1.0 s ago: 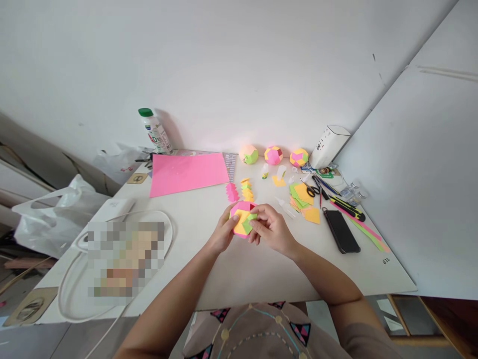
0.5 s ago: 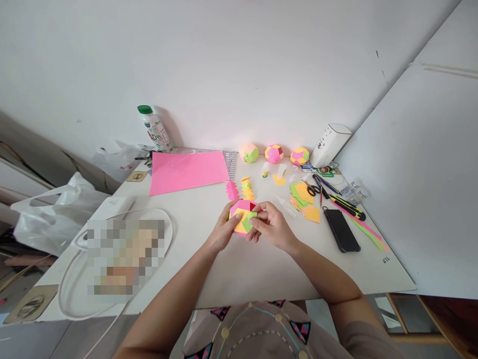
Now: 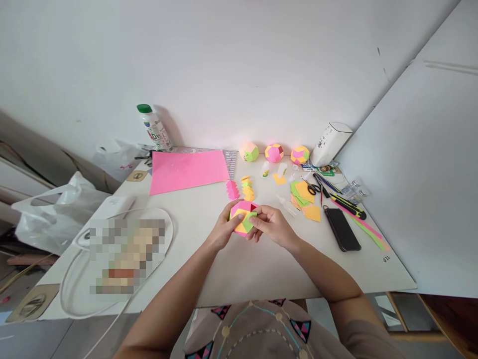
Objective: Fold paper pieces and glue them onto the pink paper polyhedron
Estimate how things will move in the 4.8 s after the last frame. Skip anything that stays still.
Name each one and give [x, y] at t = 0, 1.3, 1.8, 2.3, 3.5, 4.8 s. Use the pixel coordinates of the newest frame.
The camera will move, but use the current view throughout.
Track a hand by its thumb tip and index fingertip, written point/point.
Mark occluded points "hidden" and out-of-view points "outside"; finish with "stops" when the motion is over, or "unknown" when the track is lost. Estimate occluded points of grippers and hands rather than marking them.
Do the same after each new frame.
pink paper polyhedron with open top: [243, 217] [243, 217] [244, 218] [245, 218] [248, 218] [257, 232]
left hand: [244, 212]/[244, 201] [239, 210]/[240, 199] [238, 209]/[241, 202] [238, 207]/[241, 203] [238, 206]/[242, 201] [250, 220]/[260, 215]
right hand: [248, 217]/[248, 218] [247, 220]/[247, 216] [244, 225]/[247, 216] [245, 224]/[251, 208] [252, 206]/[249, 204] [256, 222]/[255, 212]

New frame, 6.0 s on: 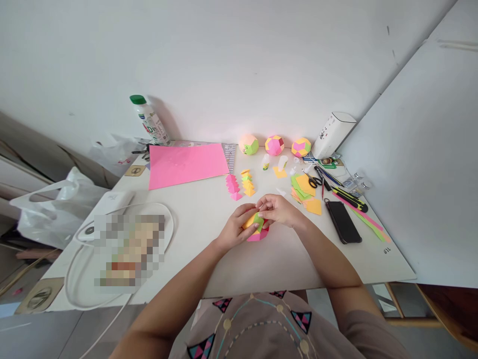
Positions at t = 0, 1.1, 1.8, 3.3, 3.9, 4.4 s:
bunch of folded pink paper pieces: [233, 186] [233, 186] [233, 186] [233, 186] [233, 186] [248, 190]
left hand: [257, 224]/[263, 210] [261, 233]/[260, 204] [265, 235]/[259, 202] [261, 227]/[251, 196] [257, 228]/[253, 203] [258, 228]/[255, 205]
right hand: [256, 216]/[257, 208] [254, 216]/[254, 206] [254, 213]/[254, 205] [253, 208]/[255, 206] [227, 189]/[229, 178] [245, 192]/[244, 187]

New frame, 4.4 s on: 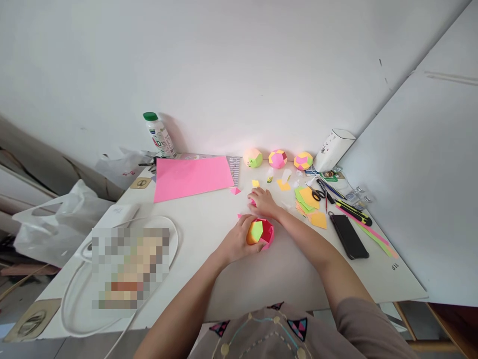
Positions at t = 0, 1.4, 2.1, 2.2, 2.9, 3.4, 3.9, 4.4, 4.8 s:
pink paper polyhedron with open top: [260, 234] [261, 234] [266, 235] [267, 237] [267, 231] [268, 234] [258, 222] stops
bunch of folded pink paper pieces: [252, 203] [261, 207] [266, 203] stops
left hand: [265, 244]/[261, 219] [261, 250]/[257, 210] [270, 251]/[263, 214] [271, 251]/[264, 215] [267, 247]/[263, 216] [256, 241]/[254, 211] [239, 232]/[249, 209] [238, 224]/[245, 212] [236, 230]/[242, 235]
right hand: [249, 205]/[248, 200] [265, 200]/[261, 198] [265, 233]/[265, 236] [262, 235]/[264, 240] [278, 224]/[273, 228] [281, 214]/[273, 216] [274, 217]/[269, 220] [273, 202]/[272, 201] [276, 207]/[267, 199]

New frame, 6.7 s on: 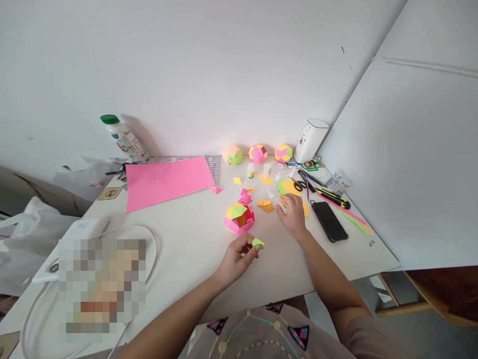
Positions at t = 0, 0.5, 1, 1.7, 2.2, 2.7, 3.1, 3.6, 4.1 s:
small white glue bottle: [278, 201] [287, 194] [277, 218] [271, 219] [267, 220] [271, 220] [266, 216] [260, 218] [260, 218]
folded green paper piece: [258, 242] [257, 245] [258, 248] [251, 243] [250, 241] [248, 238] [207, 216] [215, 216] [218, 216]
left hand: [261, 246]/[258, 250] [259, 244]/[254, 247] [259, 244]/[256, 250] [249, 241]/[250, 249] [248, 240]/[252, 247] [247, 240]/[252, 246] [205, 216]/[209, 220] [214, 212]/[216, 221] [215, 212]/[218, 221]
right hand: [276, 206]/[277, 200] [288, 198]/[290, 191] [290, 207]/[278, 207] [280, 207]/[272, 210] [275, 209]/[267, 212] [278, 211]/[271, 211] [274, 212]/[270, 210] [267, 216]/[265, 212] [266, 216]/[264, 212]

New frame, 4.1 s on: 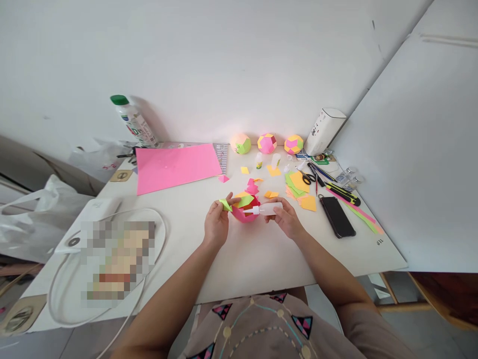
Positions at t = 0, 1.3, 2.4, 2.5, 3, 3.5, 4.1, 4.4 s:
folded green paper piece: [226, 204] [225, 205] [243, 218] [243, 218] [242, 218] [225, 209] stops
left hand: [223, 200]/[225, 209] [223, 200]/[223, 209] [238, 215]/[242, 225] [238, 216]/[243, 225] [238, 216]/[241, 225] [221, 206]/[225, 215] [222, 204]/[227, 211] [223, 204]/[229, 212]

